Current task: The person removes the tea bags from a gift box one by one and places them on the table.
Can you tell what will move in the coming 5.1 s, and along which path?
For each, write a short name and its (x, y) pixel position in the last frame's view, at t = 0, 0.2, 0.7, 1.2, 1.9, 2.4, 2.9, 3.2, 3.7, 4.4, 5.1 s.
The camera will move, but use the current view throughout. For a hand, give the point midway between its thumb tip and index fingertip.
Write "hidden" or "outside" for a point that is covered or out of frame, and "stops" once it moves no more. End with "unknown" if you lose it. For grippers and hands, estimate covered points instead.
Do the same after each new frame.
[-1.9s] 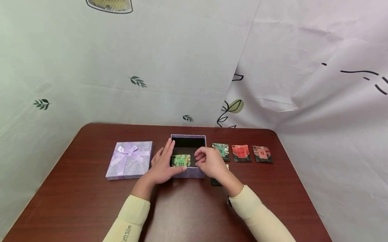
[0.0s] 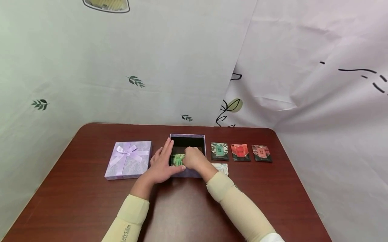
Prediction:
light green tea bag packet: (178, 161) (178, 161) (178, 161) (178, 160) (179, 159) (182, 157) (191, 155) (194, 155) (199, 153) (211, 153) (220, 158)
right hand: (181, 158) (180, 158) (178, 159) (178, 160) (178, 158) (182, 155) (191, 154) (195, 154) (201, 153) (214, 150) (225, 155)

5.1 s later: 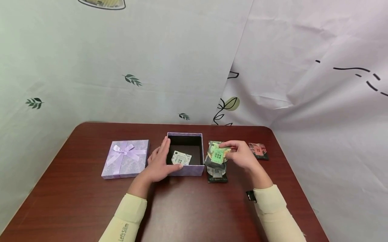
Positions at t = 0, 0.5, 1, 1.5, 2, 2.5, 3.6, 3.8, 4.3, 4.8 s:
light green tea bag packet: (217, 156) (226, 160) (233, 163) (241, 169) (240, 172) stops
right hand: (222, 153) (229, 156) (234, 159) (241, 165) (240, 168) (242, 169) (229, 156) (221, 153) (201, 151) (190, 156)

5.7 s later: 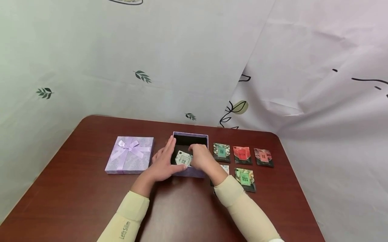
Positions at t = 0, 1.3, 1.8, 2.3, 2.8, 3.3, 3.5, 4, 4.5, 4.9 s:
white tea bag packet: (184, 160) (180, 160) (181, 159) (184, 156) (190, 156) (199, 153) (201, 153) (216, 158) (222, 161) (226, 162)
right hand: (187, 158) (181, 158) (180, 156) (185, 151) (192, 151) (201, 150) (204, 149) (218, 154) (226, 157) (232, 157)

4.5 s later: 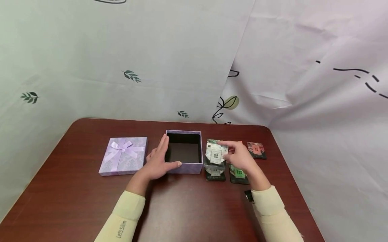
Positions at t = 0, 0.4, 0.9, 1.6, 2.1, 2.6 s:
white tea bag packet: (216, 155) (220, 156) (231, 158) (249, 164) (260, 170) (262, 173)
right hand: (219, 151) (225, 151) (236, 154) (255, 160) (267, 167) (268, 170)

